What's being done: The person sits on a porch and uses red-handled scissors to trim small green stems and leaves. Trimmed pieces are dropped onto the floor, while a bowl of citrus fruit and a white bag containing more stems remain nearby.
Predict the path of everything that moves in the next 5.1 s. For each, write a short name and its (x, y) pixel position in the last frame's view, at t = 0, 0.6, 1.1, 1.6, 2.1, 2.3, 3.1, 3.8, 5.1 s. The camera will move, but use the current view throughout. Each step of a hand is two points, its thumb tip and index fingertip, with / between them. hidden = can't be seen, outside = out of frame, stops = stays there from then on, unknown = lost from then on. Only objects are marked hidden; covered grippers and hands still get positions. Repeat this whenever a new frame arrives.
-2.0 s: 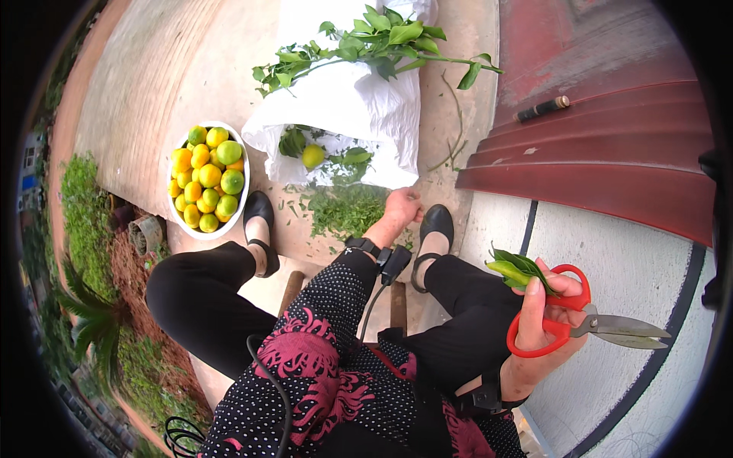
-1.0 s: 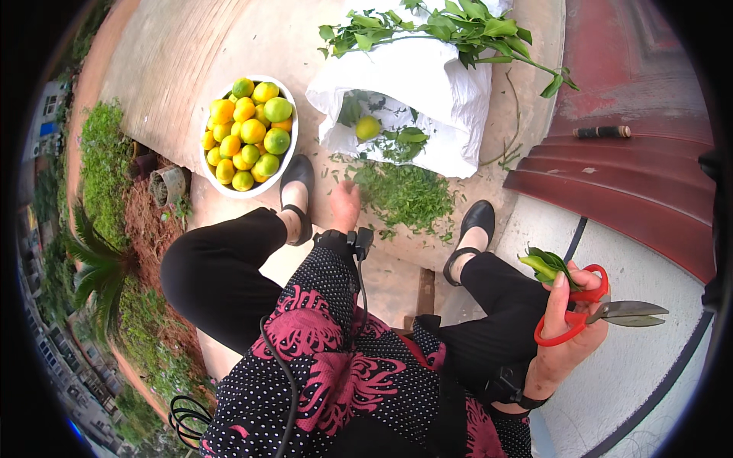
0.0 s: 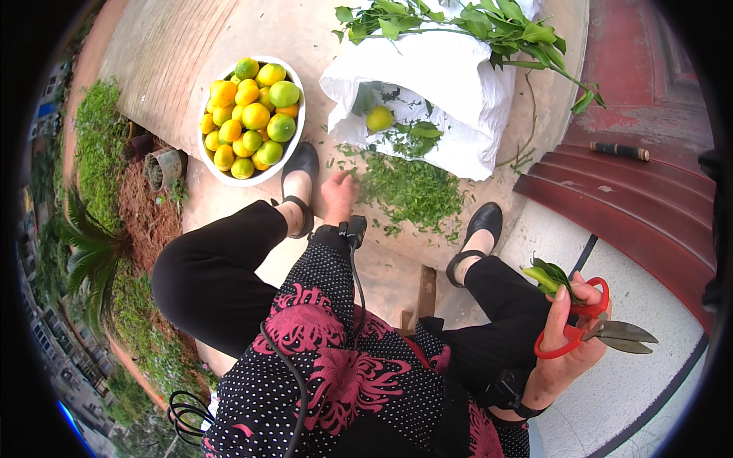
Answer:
red-handled scissors: (593, 329) (590, 333) (588, 334) (589, 331) (589, 333) (586, 335) (551, 275) (505, 288) (498, 272)
small bunch of green leaves: (549, 277) (544, 276) (542, 277) (544, 276) (543, 275) (543, 277) (499, 289) (458, 296) (463, 273)
left hand: (350, 175)/(349, 171) (352, 164)/(350, 159) (362, 161)/(360, 160) (417, 140)/(416, 137) (420, 129)/(420, 126) (408, 121)/(406, 115) (478, 307)/(490, 286) (448, 301)/(455, 287) (446, 279)/(448, 267)
right hand: (562, 294)/(572, 288) (562, 291)/(571, 286) (559, 292)/(568, 288) (560, 291)/(572, 286) (561, 290)/(569, 286) (559, 292)/(568, 288) (510, 284)/(521, 274) (469, 298)/(475, 281) (462, 278)/(469, 267)

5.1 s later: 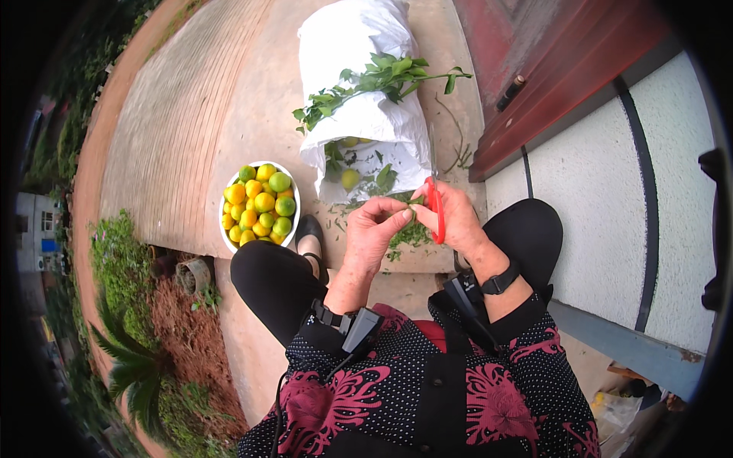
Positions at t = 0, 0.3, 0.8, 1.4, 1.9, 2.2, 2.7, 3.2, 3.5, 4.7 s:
red-handled scissors: (434, 195) (436, 197) (435, 200) (433, 205) (421, 232) (420, 233) (417, 235) (422, 234) (419, 235) (422, 243)
small bunch of green leaves: (413, 207) (411, 206) (411, 212) (391, 206) (390, 206) (391, 213) (390, 213) (390, 212) (392, 217) (391, 223)
left hand: (406, 216)/(403, 208) (403, 216)/(399, 207) (408, 220)/(410, 212) (390, 206)/(392, 200) (389, 205)/(390, 200) (392, 212)/(396, 208) (389, 215)/(392, 209) (387, 213)/(390, 207) (393, 221)/(395, 214) (392, 221)/(392, 217)
right hand: (413, 209)/(416, 202) (412, 213)/(415, 205) (415, 216)/(417, 209) (416, 221)/(428, 226) (408, 250)/(422, 240) (407, 249)/(420, 243) (405, 241)/(420, 256) (412, 244)/(423, 254) (411, 249)/(423, 252) (412, 262)/(426, 253)

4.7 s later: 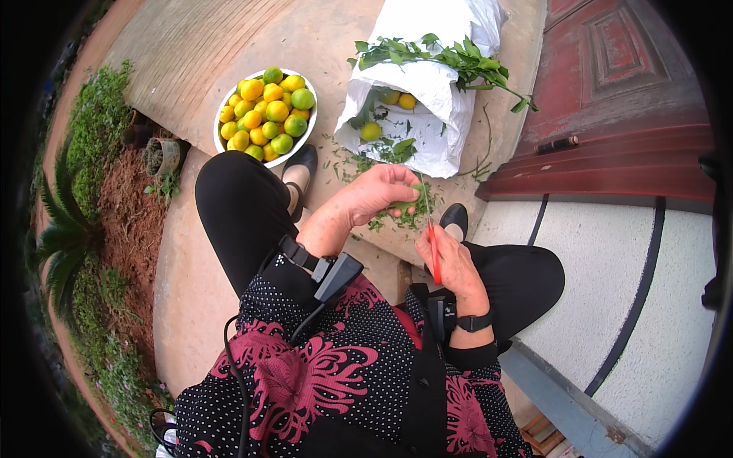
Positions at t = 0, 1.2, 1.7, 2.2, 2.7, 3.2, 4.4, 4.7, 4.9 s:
left hand: (419, 194)/(418, 190) (419, 193)/(418, 187) (419, 190)/(416, 191) (413, 192)/(412, 189) (410, 202)/(411, 199) (407, 208)/(405, 204) (403, 204)/(403, 199) (405, 202)/(404, 198) (405, 197)/(404, 196)
right hand: (415, 242)/(428, 240) (418, 237)/(423, 245) (421, 232)/(421, 249) (417, 232)/(419, 254) (413, 245)/(418, 247) (411, 246)/(427, 252) (405, 253)/(429, 240) (409, 247)/(429, 249) (411, 245)/(429, 252)

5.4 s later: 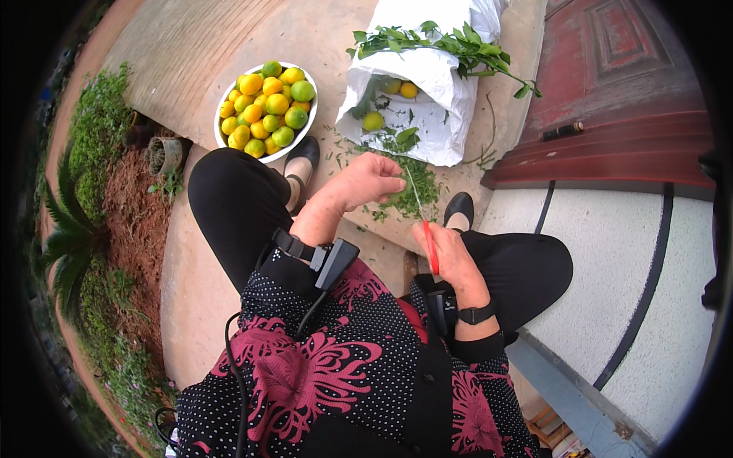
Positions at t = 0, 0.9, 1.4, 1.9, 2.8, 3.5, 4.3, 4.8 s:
small bunch of green leaves: (403, 177) (402, 177) (391, 189) stops
right hand: (413, 230)/(426, 242) (399, 230)/(416, 226) (398, 235)/(413, 247) (400, 232)/(411, 245) (397, 228)/(416, 240) (397, 225)/(412, 235) (405, 232)/(420, 243) (404, 227)/(415, 245)

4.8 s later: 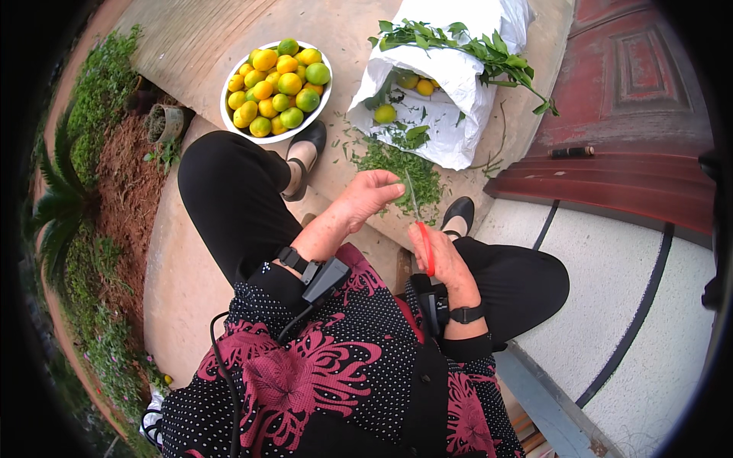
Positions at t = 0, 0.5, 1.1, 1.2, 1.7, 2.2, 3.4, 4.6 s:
right hand: (410, 228)/(417, 246) (408, 225)/(414, 248) (394, 221)/(405, 239) (394, 220)/(403, 236) (396, 218)/(402, 235) (397, 224)/(413, 228) (398, 228)/(420, 229) (402, 225)/(416, 238)

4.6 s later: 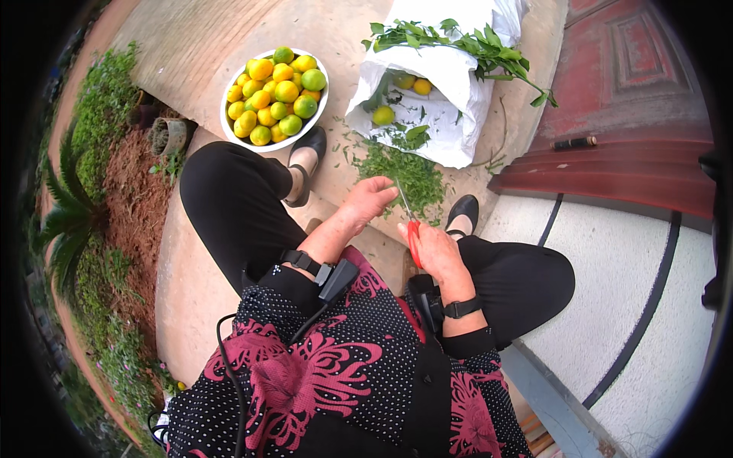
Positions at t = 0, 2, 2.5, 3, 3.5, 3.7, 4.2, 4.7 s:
red-handled scissors: (412, 223) (460, 204) (452, 203) (422, 211) (416, 212) stops
small bunch of green leaves: (394, 187) (429, 204) (424, 206) (396, 168) (405, 178) stops
left hand: (397, 190)/(397, 192) (419, 210)/(426, 195) (421, 205)/(424, 204) (398, 172)/(401, 173) (405, 182)/(410, 183) stops
right hand: (403, 226)/(418, 239) (437, 201)/(431, 201) (428, 203)/(432, 202) (400, 225)/(417, 224) (392, 227)/(416, 225) (396, 225)/(415, 228) (401, 218)/(407, 230) (393, 229)/(419, 224)

